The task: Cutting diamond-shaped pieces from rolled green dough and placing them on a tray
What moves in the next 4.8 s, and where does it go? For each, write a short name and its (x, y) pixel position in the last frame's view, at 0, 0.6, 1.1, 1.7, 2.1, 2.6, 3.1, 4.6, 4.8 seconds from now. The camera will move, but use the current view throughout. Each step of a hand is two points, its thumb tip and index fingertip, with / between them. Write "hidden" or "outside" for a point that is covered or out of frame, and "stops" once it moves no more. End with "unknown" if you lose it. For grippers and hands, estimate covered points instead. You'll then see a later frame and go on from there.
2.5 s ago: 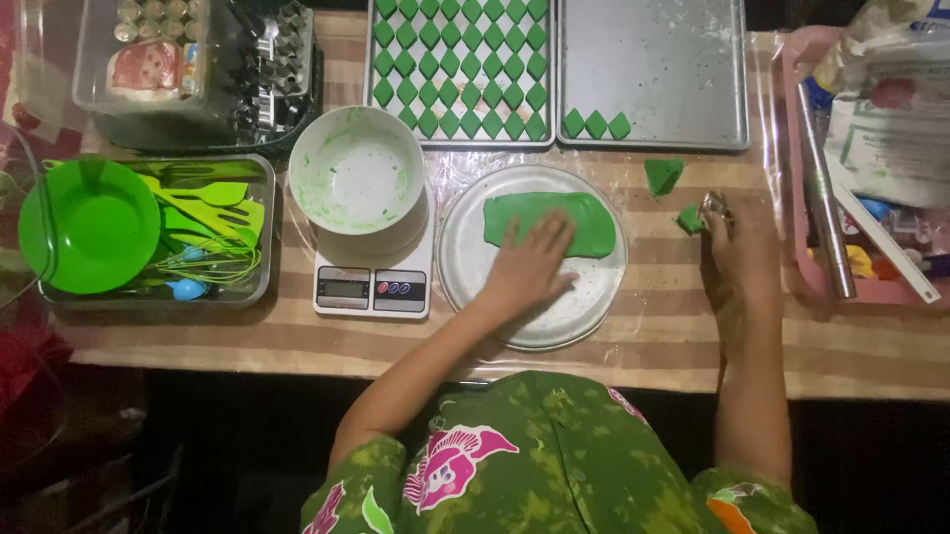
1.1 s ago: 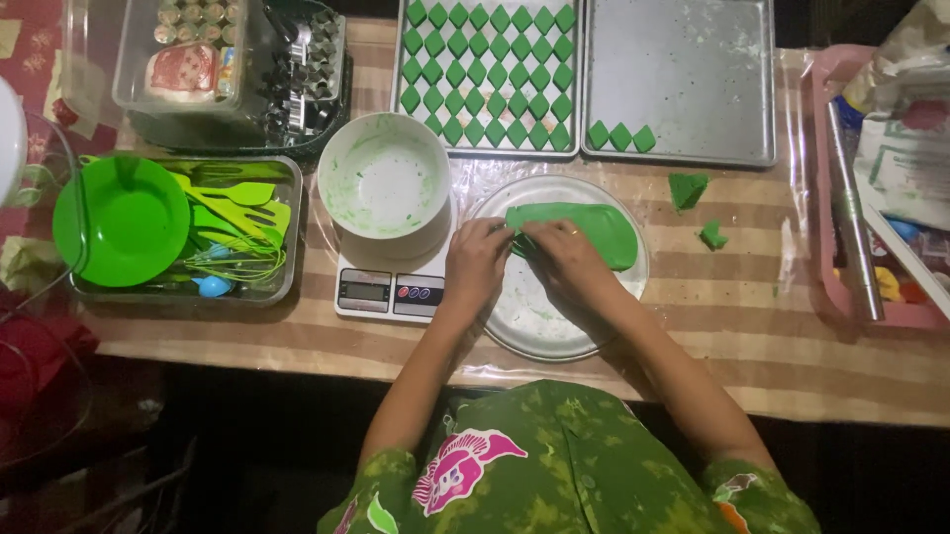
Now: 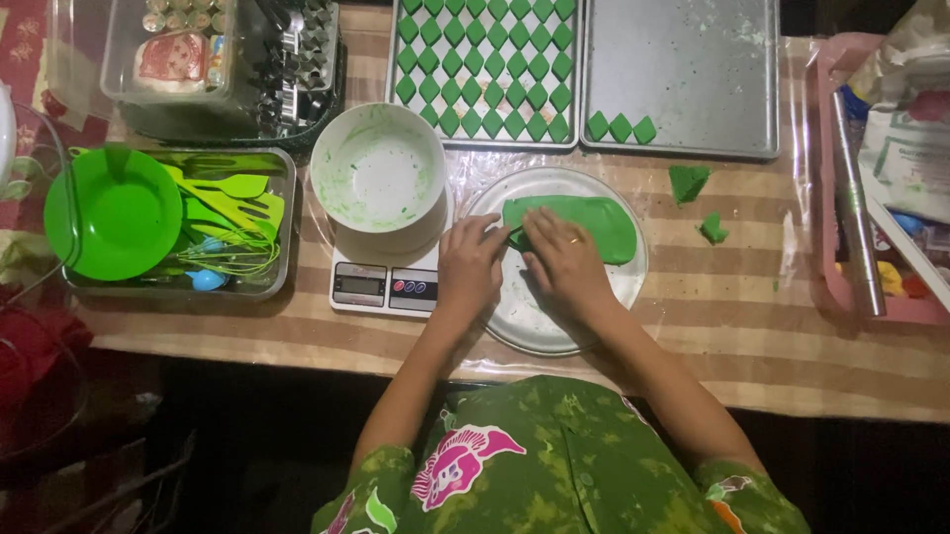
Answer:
small metal diamond-shaped cutter: (518, 237) hidden hidden (559, 232) (556, 230) (532, 234) (521, 239) (524, 214) (512, 212)
left hand: (497, 253)/(509, 231) (489, 245)/(502, 232) (501, 245)/(508, 228) (518, 248)/(519, 248) (521, 247)/(518, 242) (517, 240)/(522, 236) (518, 244)/(519, 230) (504, 242)/(512, 219) (497, 232)/(504, 216)
right hand: (523, 254)/(519, 220) (504, 289)/(512, 233) (502, 290)/(510, 232) (559, 233)/(553, 217) (558, 237)/(552, 222) (535, 248)/(532, 228) (525, 253)/(522, 225) (541, 237)/(529, 200) (509, 252)/(516, 200)

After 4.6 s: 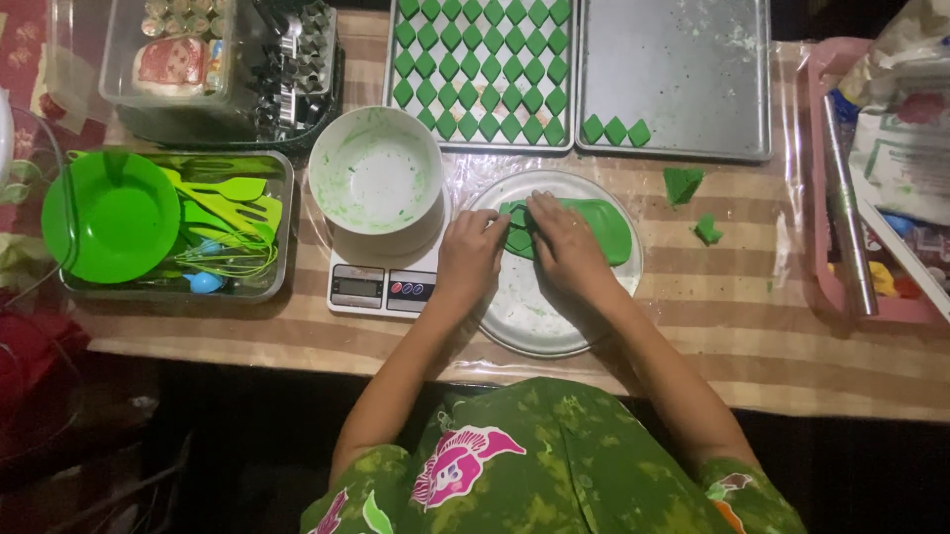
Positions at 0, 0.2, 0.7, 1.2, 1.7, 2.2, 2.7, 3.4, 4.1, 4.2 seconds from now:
small metal diamond-shaped cutter: (520, 217) (507, 215) hidden hidden hidden (558, 221) (566, 250) (553, 253) stops
left hand: (500, 244)/(508, 221) (493, 234)/(500, 218) (491, 234)/(495, 219) (492, 233)/(498, 220) (500, 222)/(506, 223) (504, 235)/(513, 221) (539, 262)/(542, 255) (539, 259)/(538, 248) (511, 244)/(525, 225) (505, 242)/(519, 222)
right hand: (537, 239)/(524, 202) (505, 254)/(511, 203) (496, 266)/(508, 209) (497, 264)/(509, 208) (559, 224)/(554, 205) (560, 219)/(554, 208) (568, 266)/(564, 238) (567, 261)/(565, 242) (574, 255)/(571, 228) (562, 269)/(560, 230)

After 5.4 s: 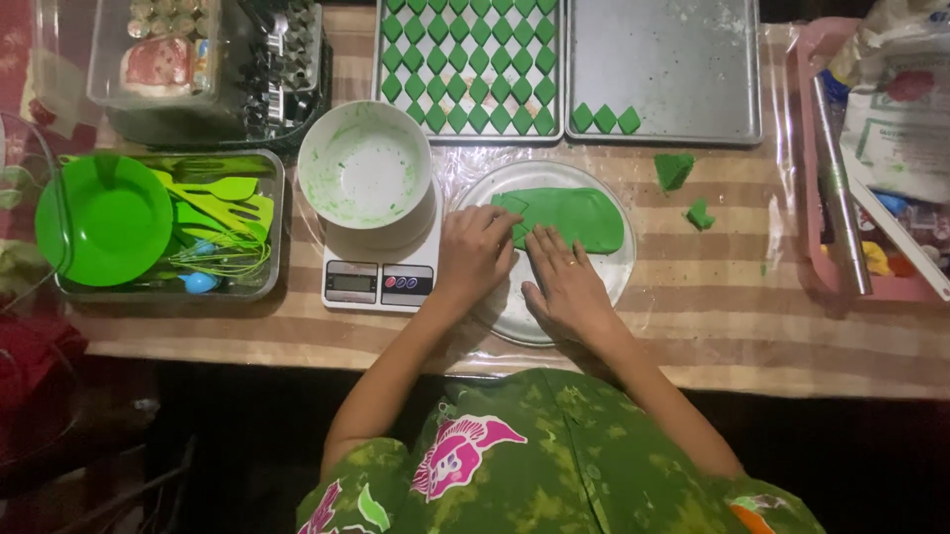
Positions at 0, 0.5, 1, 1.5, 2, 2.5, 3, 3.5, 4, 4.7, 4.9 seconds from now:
small metal diamond-shaped cutter: hidden (597, 235) (586, 244) (581, 243) (563, 243) (558, 236) (541, 222) (534, 219) (537, 220) hidden hidden
left hand: (507, 240)/(520, 221) (529, 252)/(535, 250) (546, 260)/(544, 255) (550, 258)/(543, 249) (547, 257)/(541, 246) (517, 254)/(517, 250) (515, 257)/(517, 252) (514, 255)/(518, 246) (511, 244)/(513, 228) (496, 238)/(502, 223) (498, 241)/(503, 224)
right hand: (524, 288)/(527, 238) (589, 249)/(589, 221) (581, 248)/(578, 233) (578, 249)/(575, 237) (565, 252)/(567, 238) (553, 237)/(559, 233) (555, 212)/(559, 209) (547, 213)/(552, 209) (550, 208)/(553, 192) (516, 262)/(523, 214) (520, 262)/(523, 214)

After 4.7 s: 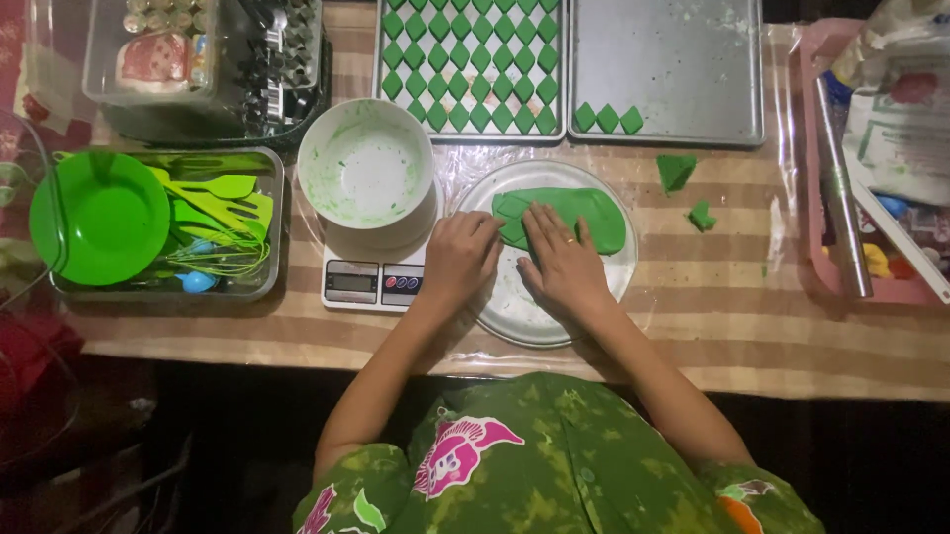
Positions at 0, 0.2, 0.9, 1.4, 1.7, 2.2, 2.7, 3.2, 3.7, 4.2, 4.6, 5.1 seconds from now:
left hand: (497, 238)/(503, 224) (499, 241)/(505, 224) (514, 239)/(522, 222) (526, 221)/(527, 223) (533, 217)/(530, 219) (532, 219)/(532, 218) (532, 219)/(531, 218) (524, 230)/(530, 218) (524, 236)/(530, 217) (532, 198)/(531, 199) (540, 193)/(542, 194) (519, 224)/(523, 212)
right hand: (517, 262)/(525, 214) (521, 262)/(525, 214) (557, 215)/(561, 208) (555, 205)/(559, 204) (548, 198)/(554, 202) (551, 198)/(556, 203) (552, 200)/(557, 202) (550, 198)/(555, 203) (549, 200)/(555, 202) (565, 205)/(565, 186) (563, 214)/(565, 185) (557, 215)/(567, 187)

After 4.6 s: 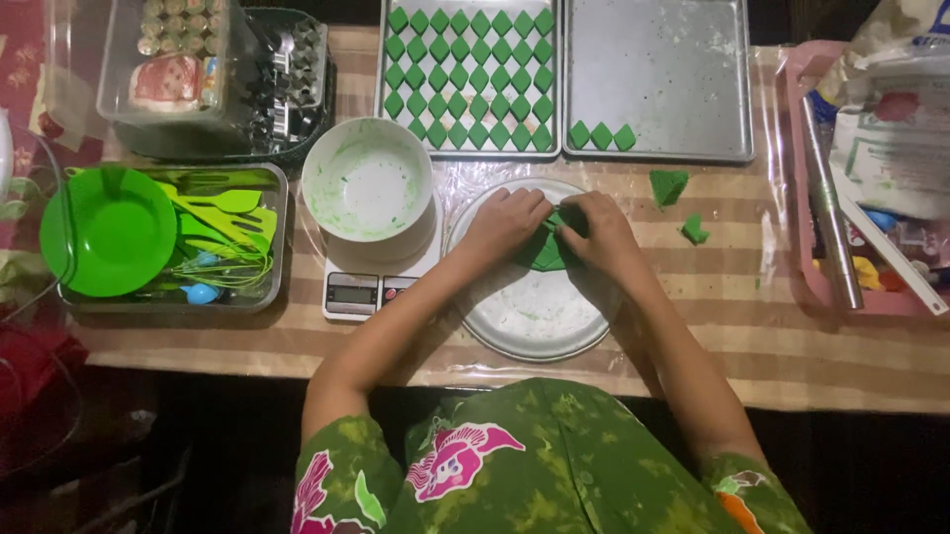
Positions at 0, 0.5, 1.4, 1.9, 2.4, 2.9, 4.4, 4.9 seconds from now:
small metal diamond-shaped cutter: (555, 220) (557, 218) (554, 221) (553, 216) (553, 217) hidden hidden (612, 207)
left hand: (538, 208)/(540, 209) (518, 239)/(522, 226) (506, 243)/(508, 238) (506, 244)/(507, 238) (506, 244)/(508, 238) (500, 235)/(503, 226) (540, 219)/(542, 211) (564, 202)/(564, 205)
right hand: (561, 229)/(562, 201) (555, 230)/(564, 202) (559, 236)/(562, 206) (554, 232)/(560, 202) (556, 231)/(562, 206) (536, 175)/(549, 133) (583, 180)/(577, 165) (615, 202)/(604, 194)

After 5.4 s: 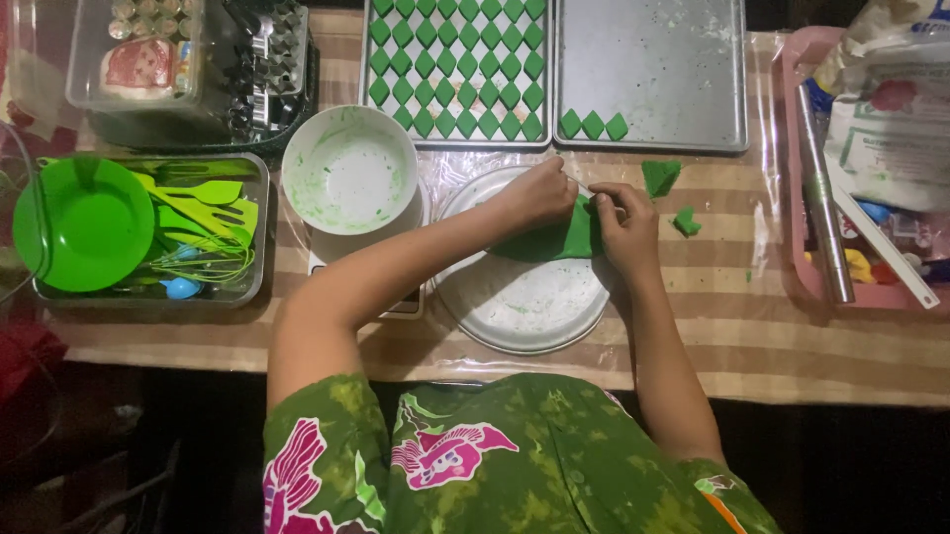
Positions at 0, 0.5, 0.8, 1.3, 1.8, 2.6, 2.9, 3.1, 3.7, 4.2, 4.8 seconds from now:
small metal diamond-shaped cutter: (594, 197) (585, 198) (559, 218) (556, 227) (563, 231) (551, 235) (551, 230) hidden hidden hidden (593, 223)
left hand: (561, 197)/(557, 199) (559, 184)/(560, 183) (543, 220)/(536, 205) (546, 222)/(534, 221) (507, 236)/(503, 231) (510, 238)/(506, 236) (515, 232)/(514, 227) (507, 237)/(507, 235) (515, 250)/(515, 248) (532, 253)/(533, 248) (544, 229)/(544, 236)
right hand: (600, 196)/(590, 188) (585, 199)/(577, 188) (558, 240)/(562, 202) (555, 242)/(559, 214) (557, 242)/(564, 217) (553, 250)/(558, 220) (558, 173)/(557, 143) (537, 176)/(539, 133) (520, 176)/(531, 140) (516, 168)/(525, 134) (590, 220)/(585, 211)

